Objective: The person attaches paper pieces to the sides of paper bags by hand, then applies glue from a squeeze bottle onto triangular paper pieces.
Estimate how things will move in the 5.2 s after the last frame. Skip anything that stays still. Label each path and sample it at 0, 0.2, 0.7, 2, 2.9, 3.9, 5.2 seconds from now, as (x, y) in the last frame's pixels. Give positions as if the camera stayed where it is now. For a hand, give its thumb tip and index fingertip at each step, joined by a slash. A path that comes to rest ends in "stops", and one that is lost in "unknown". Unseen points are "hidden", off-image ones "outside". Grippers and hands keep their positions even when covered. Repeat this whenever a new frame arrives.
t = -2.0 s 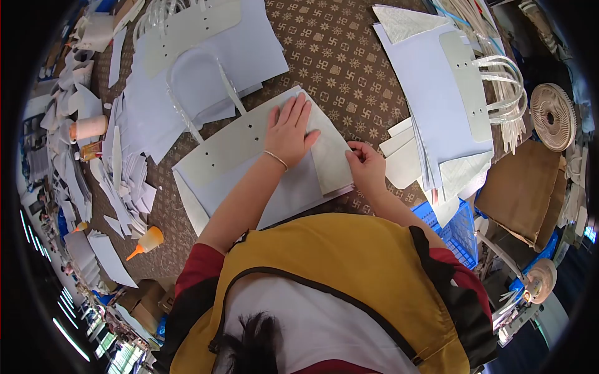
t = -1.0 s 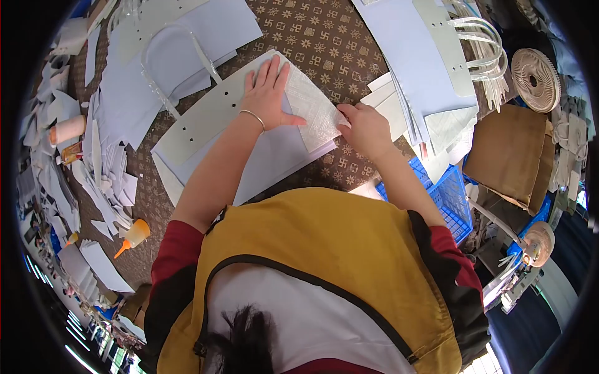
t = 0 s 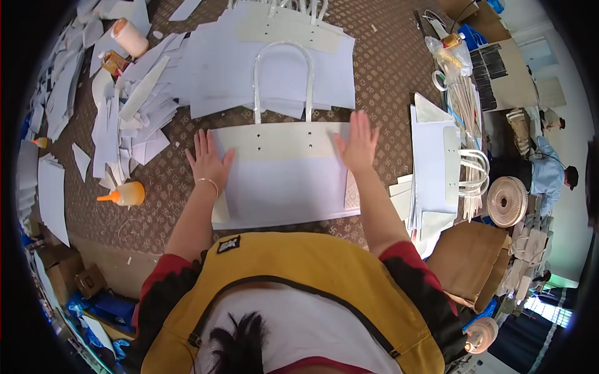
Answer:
white paper bag with handles: (284, 176) (284, 175) (282, 174) (437, 164) stops
cream triangular paper piece: (352, 182) (354, 183) (366, 174) hidden hidden hidden hidden
white paper bag with handles: (285, 65) (285, 65) (285, 65) (285, 65) (270, 59) (288, 59) (273, 59)
cream triangular paper piece: (81, 161) (81, 161) (81, 161) (81, 161) hidden (85, 166) (92, 199)
left hand: (230, 150)/(207, 130) (228, 153)/(205, 133) (247, 214)/(232, 186) (506, 206)/(511, 198) (68, 305)/(65, 302) (79, 177)/(80, 178) (91, 246)/(88, 249)
right hand: (335, 138)/(356, 117) (337, 135)/(353, 117) (323, 172)/(342, 147) (371, 85)/(376, 84) (307, 94)/(330, 75) (312, 81)/(328, 82) (330, 72)/(337, 63)

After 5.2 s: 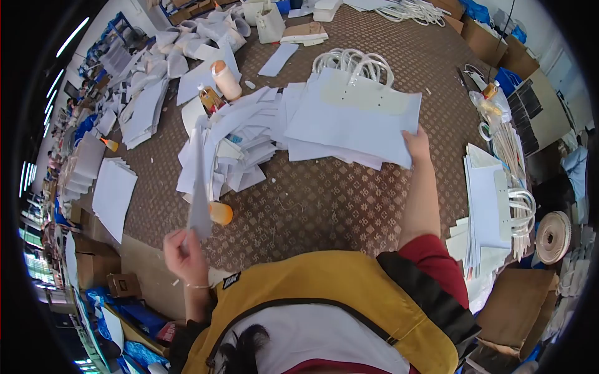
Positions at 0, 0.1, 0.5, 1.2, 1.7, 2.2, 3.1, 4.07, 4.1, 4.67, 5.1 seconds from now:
white paper bag with handles: (356, 120) (357, 148) (349, 219) (349, 219) (349, 219) (349, 219) (349, 219) (353, 218) (354, 218) (384, 228) (375, 228)
cream triangular paper piece: (198, 196) (222, 208) (309, 222) (292, 239) (291, 239) (289, 241) (283, 241) (287, 206) (287, 206) (334, 220) (316, 218)
left hand: (189, 231)/(186, 232) (213, 226)/(210, 225) (306, 255)/(303, 252) (298, 218)/(294, 197) (298, 217)/(294, 196) (298, 217)/(294, 194) (299, 216)/(291, 191) (307, 235)/(298, 212) (308, 235)/(299, 212) (195, 213)/(193, 222) (221, 154)/(210, 139)
right hand: (403, 131)/(406, 124) (411, 162)/(414, 153) (332, 230)/(333, 232) (299, 230)/(303, 231) (299, 230)/(303, 230) (299, 239)/(306, 241) (287, 252)/(291, 237) (409, 236)/(419, 231) (410, 236)/(419, 232) (418, 270)/(430, 271) (328, 241)/(339, 229)

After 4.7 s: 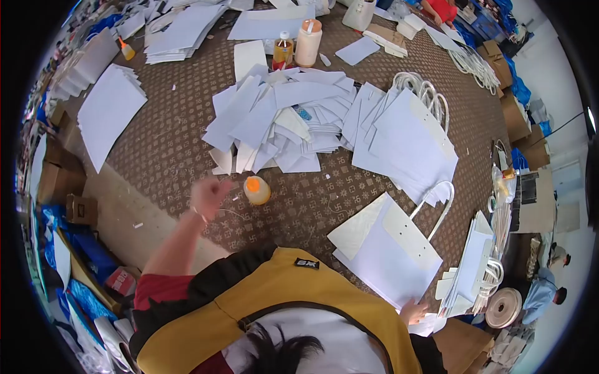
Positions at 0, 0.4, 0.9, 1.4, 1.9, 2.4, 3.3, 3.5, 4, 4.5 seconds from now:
cream triangular paper piece: (356, 231) (355, 229) (368, 218) stops
glue squeeze bottle with orange nozzle: (256, 190) (256, 190) (256, 190) (256, 190) (256, 190) (256, 190) (256, 190) (256, 190) (264, 185) (370, 258)
stack of triangular paper pieces: hidden hidden hidden (331, 103) (363, 80) (369, 246) (337, 259) (311, 223) (306, 226) (324, 221)
left hand: (232, 184)/(224, 192) (283, 123)/(277, 101) (316, 132)/(311, 120) (318, 124)/(315, 114) (358, 70)/(352, 62) (361, 253)/(363, 239) (333, 239)/(346, 228) (273, 232)/(273, 228) (269, 197)/(262, 170) (307, 240)/(314, 204)
right hand: (415, 298)/(422, 302) (359, 255)/(373, 247) (360, 255)/(373, 247) (362, 258)/(372, 250) (361, 258)/(371, 249) (380, 259)/(387, 242) (349, 261)/(369, 246) (322, 242)/(318, 223) (294, 238)/(304, 219) (386, 266)/(379, 258)

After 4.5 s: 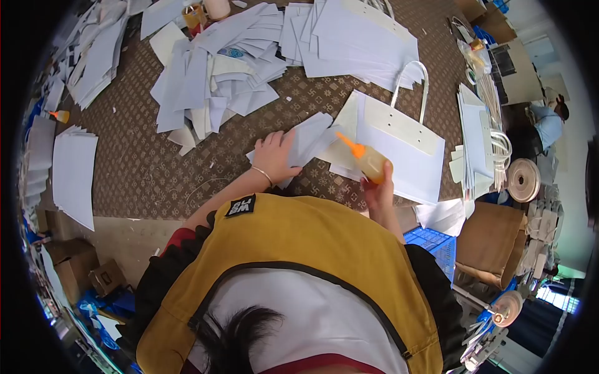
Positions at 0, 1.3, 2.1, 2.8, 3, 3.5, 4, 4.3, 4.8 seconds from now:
glue squeeze bottle with orange nozzle: (369, 161) (350, 121) (348, 112) (350, 96) (340, 104) (329, 114) (311, 128) (334, 110) (288, 146)
stack of triangular paper pieces: (304, 142) (276, 137) stops
white triangular paper piece: hidden hidden (255, 135) (255, 135) (255, 135) (255, 135) (255, 135) (255, 135) (245, 145)
left hand: (296, 169)/(286, 130) (253, 156)/(242, 139) (247, 151)/(242, 143) (246, 151)/(242, 142) (248, 150)/(241, 142) (246, 151)/(231, 152) stops
right hand: (389, 161)/(378, 157) (360, 116)/(366, 116) (357, 112)/(367, 107) (351, 89)/(369, 85) (342, 95)/(360, 90) (330, 106)/(347, 100) (317, 115)/(334, 107) (337, 102)/(355, 98) (283, 145)/(298, 127)

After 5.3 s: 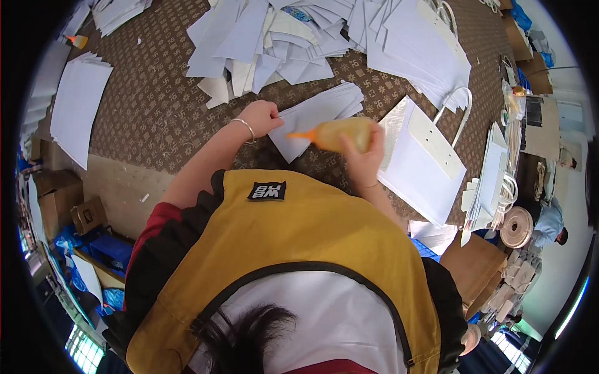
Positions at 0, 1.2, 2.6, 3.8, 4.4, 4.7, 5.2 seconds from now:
glue squeeze bottle with orange nozzle: (340, 135) (377, 133) (393, 113) (375, 133) (406, 112) (374, 119) (403, 108)
white triangular paper piece: (303, 122) (169, 95) (167, 101) stops
white triangular paper piece: hidden (310, 120) (310, 120) (140, 80) (142, 95) stops
left hand: (281, 123)/(271, 120) (156, 111)/(153, 113) (287, 125)/(283, 110) (129, 101)/(129, 102) (288, 124)/(283, 109) (289, 126)/(283, 111) (291, 125)/(285, 113)
right hand: (347, 133)/(364, 123) (396, 132)/(396, 126) (398, 111)/(412, 112) (389, 132)/(395, 127) (416, 108)/(425, 112) (380, 117)/(393, 112) (409, 108)/(420, 110)

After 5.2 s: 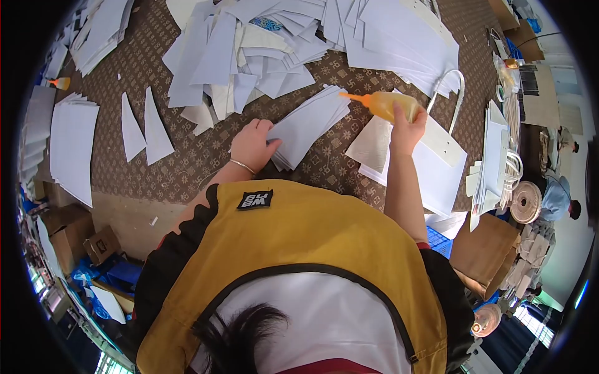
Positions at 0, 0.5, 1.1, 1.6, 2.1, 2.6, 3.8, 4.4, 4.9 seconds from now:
glue squeeze bottle with orange nozzle: (390, 106) (358, 135) (371, 142) (397, 117) (385, 107) (368, 116) (340, 143) (362, 133) (387, 96)
white triangular paper piece: (300, 127) (283, 115) (112, 135) (115, 143) stops
white triangular paper piece: hidden hidden (304, 128) (304, 128) (304, 128) (304, 128) (306, 123) (149, 54) (151, 58)
left hand: (278, 141)/(270, 130) (244, 126)/(244, 121) (115, 153)/(111, 149) (287, 131)/(280, 107) (286, 136)/(282, 118) (274, 136)/(277, 126) (275, 135)/(278, 125) (145, 66)/(138, 62) (277, 151)/(270, 130)
right hand: (396, 104)/(409, 104) (370, 133)/(377, 121) (383, 140)/(388, 134) (411, 115)/(416, 116) (390, 103)/(402, 103) (369, 116)/(384, 109) (346, 142)/(359, 126) (373, 129)/(382, 120) (393, 92)/(406, 91)

